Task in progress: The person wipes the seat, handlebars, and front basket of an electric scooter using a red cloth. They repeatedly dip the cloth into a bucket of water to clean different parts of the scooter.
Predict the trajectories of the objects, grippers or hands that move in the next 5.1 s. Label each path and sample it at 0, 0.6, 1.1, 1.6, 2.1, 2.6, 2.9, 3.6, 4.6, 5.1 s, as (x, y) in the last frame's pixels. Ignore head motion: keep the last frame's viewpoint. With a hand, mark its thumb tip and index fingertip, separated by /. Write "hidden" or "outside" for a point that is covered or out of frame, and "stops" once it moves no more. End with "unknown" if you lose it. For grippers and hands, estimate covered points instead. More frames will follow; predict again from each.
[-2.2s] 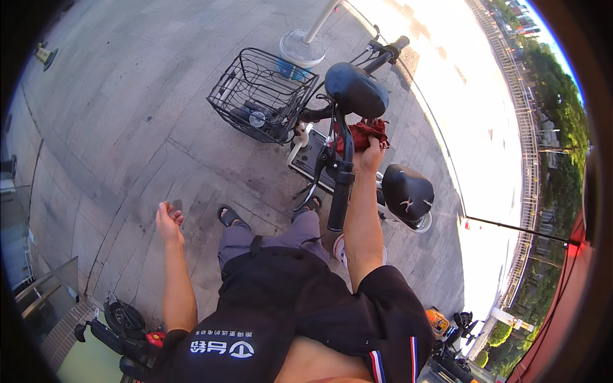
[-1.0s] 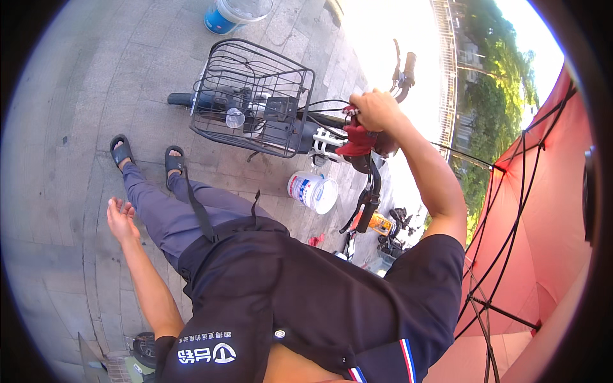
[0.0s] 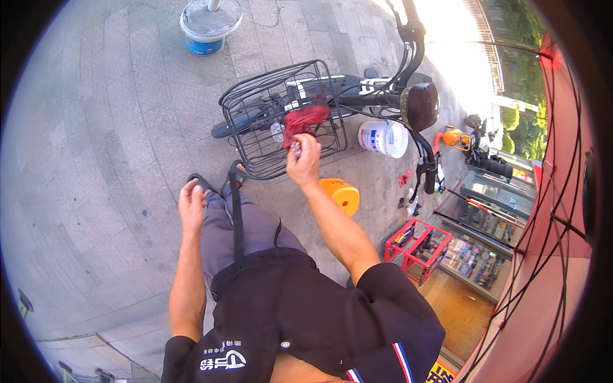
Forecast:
red cloth: (304, 123) (289, 100) (259, 112) (251, 73) (278, 73) (216, 105) (317, 56) (333, 130) (298, 148) (309, 144)
left hand: (196, 185)/(196, 180) (238, 148)/(227, 132) (204, 166)/(205, 155) (169, 167)/(168, 160) (161, 167)/(161, 162) (162, 158)/(163, 155) (161, 163)/(160, 160) (166, 142)/(167, 139) (187, 198)/(182, 190) (177, 222)/(170, 213)
right hand: (292, 148)/(296, 137) (295, 102)/(303, 89) (267, 112)/(267, 101) (245, 81)/(248, 75) (302, 70)/(304, 63) (240, 103)/(239, 92) (322, 69)/(326, 63) (341, 146)/(342, 151) (265, 168)/(285, 155) (316, 154)/(322, 153)

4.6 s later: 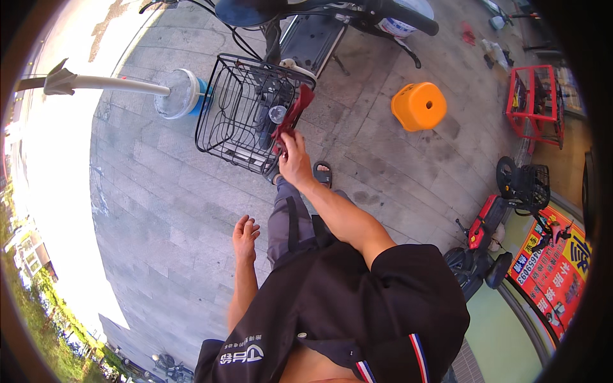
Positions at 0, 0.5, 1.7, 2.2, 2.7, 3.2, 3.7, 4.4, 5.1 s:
red cloth: (292, 117) (303, 102) (304, 105) (251, 181) (260, 167) (273, 160) (245, 142) (251, 171) (261, 104)
black wire basket lid: (247, 113) (247, 113) (247, 113) (247, 113) (247, 113) (247, 113) (247, 113) (247, 113) (281, 49)
left hand: (249, 221)/(248, 216) (251, 242)/(248, 237) (270, 278)/(267, 276) (269, 280)/(266, 277) (240, 205)/(243, 197) (257, 152)/(259, 147) (242, 143)/(245, 137) (246, 167)/(247, 166) (272, 117)/(260, 105)
right hand: (284, 156)/(285, 134) (320, 103)/(323, 96) (304, 109)/(308, 103) (263, 173)/(260, 169) (270, 166)/(262, 160) (287, 201)/(286, 199) (284, 165)/(284, 164) (270, 165)/(274, 162) (331, 62)/(332, 46)

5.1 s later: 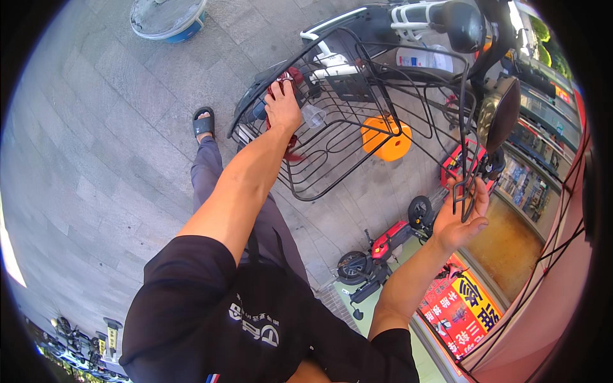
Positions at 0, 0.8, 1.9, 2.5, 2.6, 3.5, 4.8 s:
red cloth: (288, 84) (278, 115) (286, 122) (293, 106) (296, 110) (275, 102) (236, 118)
small clear plastic cup: (313, 116) (313, 113) (214, 162) (239, 174) (240, 172) (161, 83) (237, 53)
black wire basket lid: (436, 120) (445, 141) (310, 157) (311, 162) (306, 160) (304, 146) (306, 149)
left hand: (293, 106)/(287, 85) (302, 107)/(308, 95) (212, 172)/(204, 146) (234, 184)/(224, 157) (234, 182)/(224, 157) (161, 105)/(168, 109) (254, 117)/(265, 124)
right hand: (487, 222)/(476, 179) (476, 222)/(476, 184) (283, 123)/(273, 115) (301, 101)/(301, 93) (303, 123)/(300, 113) (286, 108)/(288, 100) (234, 120)/(234, 114)

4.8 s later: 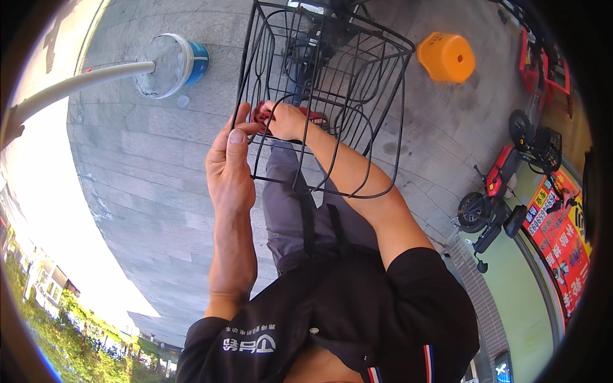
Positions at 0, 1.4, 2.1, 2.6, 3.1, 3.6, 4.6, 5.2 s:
red cloth: (268, 117) (331, 94) (356, 66) (353, 36) (362, 49) (326, 44) (264, 60) (232, 139)
black wire basket lid: (321, 120) (362, 120) (388, 114) (375, 97) (357, 92) (345, 90) (357, 94) (375, 104)
left hand: (229, 132)/(251, 126) (242, 77)/(290, 69) (272, 73)/(302, 66) (267, 53)/(296, 58) (248, 49)/(281, 53) (232, 54)/(272, 57) (245, 69)/(279, 68) (269, 71)/(293, 68)
right hand: (266, 120)/(264, 114) (332, 106)/(339, 107) (370, 65)/(370, 67) (334, 24)/(341, 28) (337, 42)/(354, 43) (314, 35)/(321, 35) (211, 93)/(223, 85) (261, 147)/(260, 139)

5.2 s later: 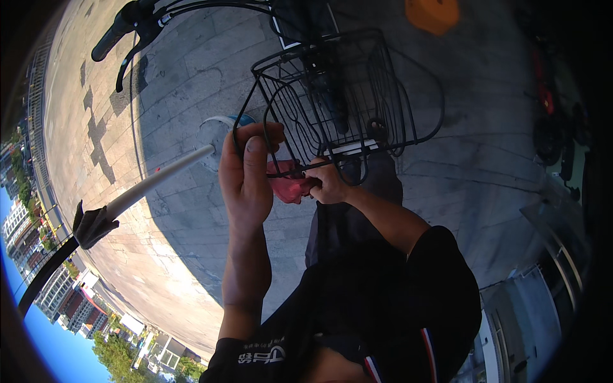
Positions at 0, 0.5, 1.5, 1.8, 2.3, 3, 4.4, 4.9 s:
red cloth: (289, 182) (284, 113) (320, 139) (329, 93) (354, 123) (356, 138) (315, 150) (333, 151)
black wire basket lid: (330, 115) (331, 127) (342, 125) (347, 129) (352, 126) (350, 117) (354, 99) (354, 99)
left hand: (253, 140)/(269, 128) (250, 152)/(268, 136) (274, 156)/(284, 144) (281, 162)/(289, 146) (294, 169)/(302, 157) (285, 160)/(297, 149) (285, 191)/(287, 184) (333, 161)/(339, 151)
right hand: (315, 178)/(310, 173) (280, 114)/(285, 104) (318, 145)/(323, 145) (332, 78)/(335, 72) (369, 127)/(373, 122) (363, 154)/(370, 150) (336, 147)/(323, 140) (335, 167)/(341, 149)

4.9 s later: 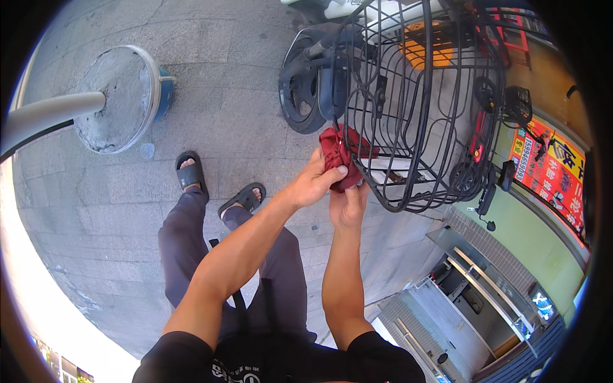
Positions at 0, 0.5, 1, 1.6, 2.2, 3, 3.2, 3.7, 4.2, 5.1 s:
red cloth: (342, 156) (345, 23) (338, 121) (343, 4) outside outside (525, 76) (474, 27) outside (428, 168)
left hand: (342, 172)/(347, 158) (355, 13)/outside (339, 151)/(341, 125) outside (360, 10)/outside (479, 12)/outside (533, 79)/(539, 75) (482, 1)/(484, 1) outside (331, 153)/(341, 106)
right hand: (345, 183)/(354, 156) (417, 201)/(429, 186) (414, 176)/(429, 172) (409, 175)/(425, 170) (403, 168)/(421, 163) (390, 160)/(416, 162) (387, 160)/(414, 161) (387, 160)/(417, 163) (390, 164)/(414, 163) (419, 172)/(432, 166)

